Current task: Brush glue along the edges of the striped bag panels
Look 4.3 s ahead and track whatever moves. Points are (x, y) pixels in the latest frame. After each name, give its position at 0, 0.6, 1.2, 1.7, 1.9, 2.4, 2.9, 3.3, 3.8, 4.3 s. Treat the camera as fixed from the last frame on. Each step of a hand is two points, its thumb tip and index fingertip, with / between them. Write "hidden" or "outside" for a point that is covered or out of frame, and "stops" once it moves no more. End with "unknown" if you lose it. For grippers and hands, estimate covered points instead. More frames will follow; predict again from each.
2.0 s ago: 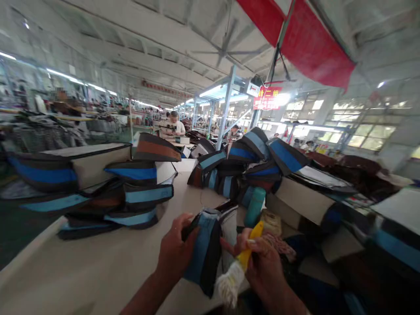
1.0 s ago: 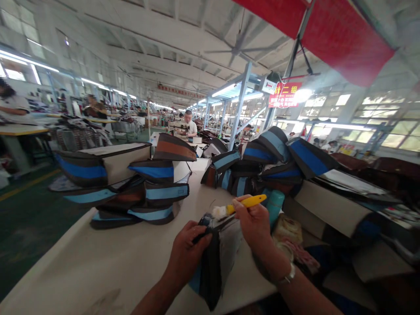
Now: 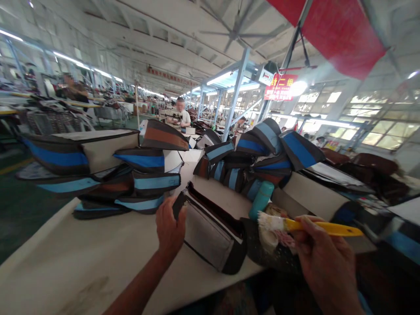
yellow-handled glue brush: (306, 227) (319, 237) (249, 232) (263, 225) (257, 223) (250, 237) (234, 248) (240, 234) (245, 274) (213, 274)
bag panel with light blue stripes: (211, 233) (209, 230) (206, 245) (205, 246) (203, 246) (201, 239) (198, 238) (202, 241) (207, 252) (199, 254)
left hand: (186, 211)/(181, 204) (229, 259)/(230, 253) (209, 264)/(210, 258) (204, 257)/(205, 254) (204, 253)/(206, 252) (218, 266)/(224, 257) (220, 273)/(223, 272) (223, 277)/(230, 271) (185, 226)/(185, 226) (186, 239)/(187, 229)
right hand: (304, 220)/(302, 220) (317, 229)/(316, 232) (244, 224)/(242, 227) (251, 222)/(248, 227) (251, 220)/(249, 224) (242, 238)/(244, 246) (234, 251)/(237, 259) (239, 234)/(242, 243) (252, 263)/(247, 270) (216, 265)/(213, 273)

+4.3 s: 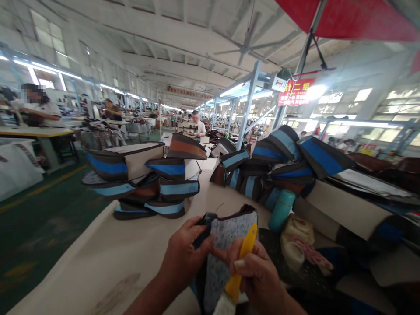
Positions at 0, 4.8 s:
yellow-handled glue brush: (238, 270) (394, 300)
bag panel with light blue stripes: (223, 254) (209, 168)
bag panel with brown and light blue stripes: (186, 147) (234, 238)
left hand: (211, 239)/(211, 230) (228, 247)/(230, 251)
right hand: (241, 261)/(238, 269) (396, 286)/(379, 281)

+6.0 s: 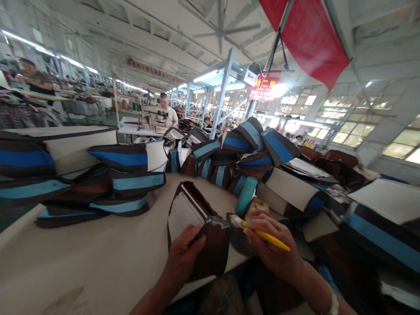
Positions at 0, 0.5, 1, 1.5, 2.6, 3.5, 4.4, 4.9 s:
yellow-handled glue brush: (257, 233) (236, 226) (249, 232) (233, 238) (222, 225) (209, 219) (184, 249) (249, 220)
bag panel with brown and light blue stripes: (199, 230) (198, 229) (198, 231) (197, 231) (184, 247) (187, 248) (194, 231) (187, 236)
left hand: (206, 237)/(211, 233) (210, 239)/(216, 236) (214, 251)/(218, 240) (215, 257)/(219, 246) (181, 238)/(190, 231) (180, 231)/(188, 224) (172, 235)/(174, 224) (164, 226)/(163, 218)
right hand: (245, 232)/(244, 233) (234, 227)/(233, 227) (238, 232)/(237, 234) (231, 237)/(234, 242) (224, 212)/(225, 218) (208, 214)/(205, 217) (173, 247)/(170, 246) (240, 215)/(237, 214)

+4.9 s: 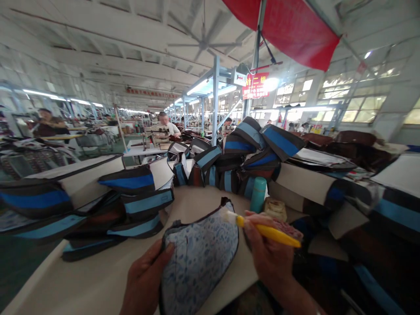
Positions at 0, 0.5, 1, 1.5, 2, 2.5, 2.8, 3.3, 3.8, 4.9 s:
yellow-handled glue brush: (260, 229) (331, 228) (280, 221) (287, 234) (292, 226) (246, 229) (272, 218) (268, 226) (265, 229) (240, 229)
bag panel with brown and light blue stripes: (200, 254) (208, 234) (210, 224) (214, 224) (209, 242) (217, 246) (217, 245) (218, 245) (212, 242) (210, 244)
left hand: (175, 247)/(174, 237) (186, 206)/(186, 202) (217, 240)/(207, 230) (224, 246)/(221, 237) (212, 243)/(215, 234) (229, 239)/(232, 239) (228, 239)/(230, 242) (230, 240)/(232, 242) (227, 242)/(230, 234) (234, 255)/(237, 249)
right hand: (250, 225)/(246, 225) (319, 223)/(317, 223) (277, 223)/(275, 223) (283, 233)/(281, 233) (286, 224)/(289, 228) (243, 228)/(238, 228) (264, 219)/(261, 219) (256, 227)/(251, 224) (260, 226)/(257, 226) (236, 228)/(236, 233)

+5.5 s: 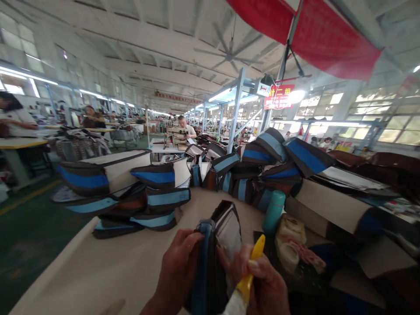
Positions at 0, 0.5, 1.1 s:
yellow-handled glue brush: (247, 278) (232, 244) (238, 226)
bag panel with brown and light blue stripes: (217, 254) (213, 261) (216, 262)
right hand: (253, 264)/(252, 276) (235, 230)/(235, 240) (226, 225)/(221, 228)

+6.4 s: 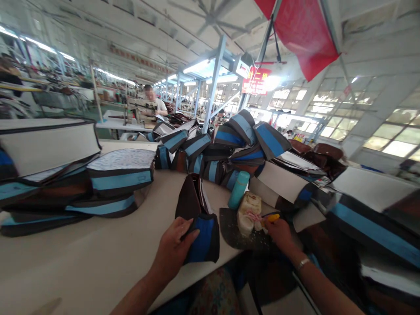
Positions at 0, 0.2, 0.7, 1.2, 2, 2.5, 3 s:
yellow-handled glue brush: (268, 219) (269, 198) (254, 208) (250, 211) (269, 211) (247, 223) (248, 220)
left hand: (198, 230)/(199, 234) (209, 225)/(210, 231) (213, 226)/(210, 235) (214, 227)/(212, 237) (212, 227)/(216, 222) (221, 232)/(222, 233) (219, 231)/(220, 233)
right hand: (262, 212)/(265, 219) (264, 196)/(262, 198) (249, 208)/(247, 208) (241, 211)/(238, 210) (259, 207)/(256, 204) (239, 220)/(237, 223) (240, 218)/(236, 221)

